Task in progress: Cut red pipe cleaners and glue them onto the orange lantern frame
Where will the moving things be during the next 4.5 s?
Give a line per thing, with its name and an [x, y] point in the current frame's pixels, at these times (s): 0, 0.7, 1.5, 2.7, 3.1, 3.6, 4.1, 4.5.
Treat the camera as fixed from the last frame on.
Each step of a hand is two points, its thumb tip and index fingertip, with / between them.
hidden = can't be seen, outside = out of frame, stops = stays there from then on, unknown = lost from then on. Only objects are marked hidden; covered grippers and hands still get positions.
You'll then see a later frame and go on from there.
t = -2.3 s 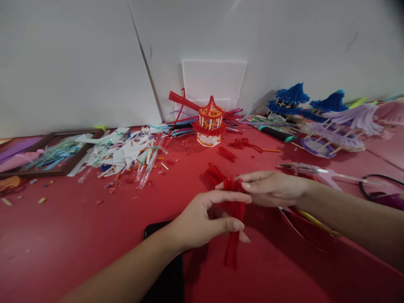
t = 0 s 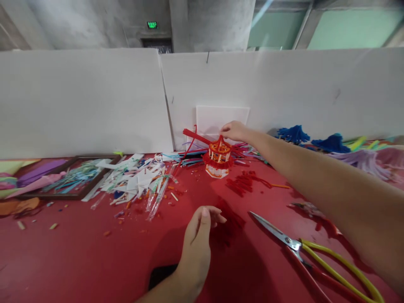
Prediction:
bunch of long red pipe cleaners: [208, 142] [206, 140] [216, 128] [269, 100] [269, 102] [261, 190] [246, 220] [245, 257]
left hand: [208, 206]/[219, 214] [203, 205]/[212, 216] [207, 204]/[211, 216] [210, 207]/[212, 217] [210, 207]/[213, 217] [214, 204]/[221, 213] [240, 215]/[242, 235] [255, 208]/[251, 222]
right hand: [219, 136]/[219, 137] [206, 142]/[206, 142] [208, 133]/[208, 132] [271, 90]/[266, 84] [273, 98]/[269, 90] [250, 143]/[254, 149] [257, 180]/[250, 184] [244, 197]/[243, 207]

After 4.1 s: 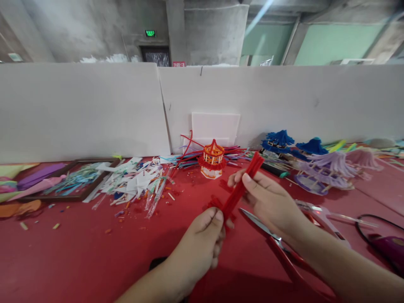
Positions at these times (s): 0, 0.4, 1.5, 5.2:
bunch of long red pipe cleaners: [229, 207] [222, 233] [219, 243] [223, 232]
left hand: [228, 207]/[230, 225] [238, 200]/[237, 213] [246, 196]/[253, 221] [235, 226]/[250, 199]
right hand: [239, 176]/[236, 181] [230, 191]/[229, 200] [246, 178]/[233, 170] unknown

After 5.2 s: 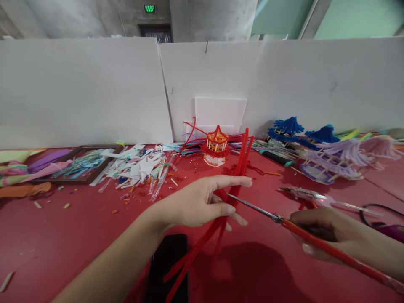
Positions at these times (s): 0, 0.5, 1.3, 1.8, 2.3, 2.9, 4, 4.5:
scissors with yellow and red handles: hidden [278, 218] [278, 221] [287, 220] stops
bunch of long red pipe cleaners: [224, 214] [224, 214] [223, 216] [215, 207] [224, 223] [213, 205] [228, 178] [224, 177]
left hand: [237, 209]/[254, 184] [237, 210]/[253, 184] [240, 214]/[255, 188] [229, 200]/[240, 171] [241, 220]/[256, 191] [230, 198]/[243, 176] [232, 176]/[212, 149] [229, 172]/[228, 160]

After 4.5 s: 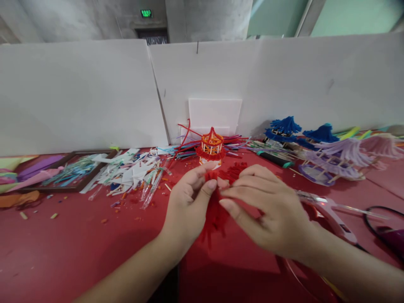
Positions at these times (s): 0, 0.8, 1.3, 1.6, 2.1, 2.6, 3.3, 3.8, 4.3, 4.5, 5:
bunch of long red pipe cleaners: [214, 185] [216, 253] [217, 266] [218, 268] [215, 274] [213, 277] [214, 279] [210, 287] [208, 293] [209, 276] [194, 238]
left hand: [220, 179]/[218, 165] [234, 220]/[232, 208] [233, 239]/[235, 221] [233, 236]/[237, 225] [230, 229]/[238, 256] [226, 223]/[230, 246] [227, 225]/[232, 250] [234, 236]/[230, 258] [239, 251]/[235, 270] [223, 227]/[248, 257] [231, 237]/[240, 246]
right hand: [229, 196]/[225, 199] [233, 223]/[219, 224] [231, 240]/[225, 240] [233, 242]/[220, 241] [230, 231]/[224, 236] [229, 227]/[221, 220] [230, 231]/[223, 228] [230, 234]/[228, 237] [239, 244]/[241, 256] [240, 228]/[242, 240] [234, 228]/[239, 247]

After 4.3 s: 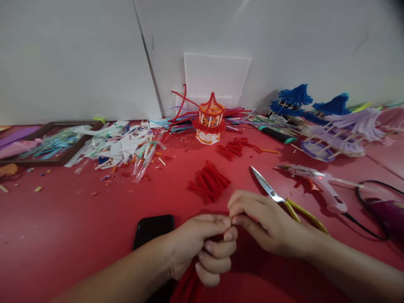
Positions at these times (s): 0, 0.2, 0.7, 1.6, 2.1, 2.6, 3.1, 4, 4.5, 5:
bunch of long red pipe cleaners: [199, 259] [201, 245] [186, 210] [159, 158] [168, 158] [181, 165] [187, 165] [184, 166] [184, 166] [210, 182]
left hand: [233, 222]/[228, 239] [218, 200]/[244, 227] [226, 209]/[234, 216] [189, 174]/[192, 177] [195, 178]/[199, 182] [203, 187]/[205, 198] [209, 190]/[207, 201] [205, 189]/[203, 197] [204, 189]/[202, 198] [222, 209]/[223, 224]
right hand: [234, 215]/[235, 225] [236, 200]/[237, 211] [229, 201]/[233, 217] [219, 188]/[216, 189] [222, 183]/[216, 183] [207, 189]/[206, 187] [210, 190]/[206, 193] [209, 200]/[200, 194] [209, 202]/[204, 198] [211, 196]/[216, 211]

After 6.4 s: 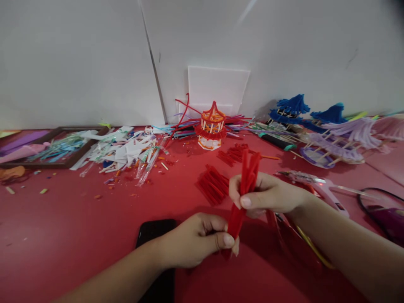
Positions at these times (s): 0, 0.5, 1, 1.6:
bunch of long red pipe cleaners: [241, 202] [242, 203] [226, 199] [213, 187]
left hand: [243, 237]/[234, 261] [244, 235]/[231, 258] [230, 212]/[233, 228] [218, 196]/[216, 209]
right hand: [241, 204]/[240, 206] [239, 212]/[237, 212] [221, 199]/[225, 207] [216, 190]/[218, 191]

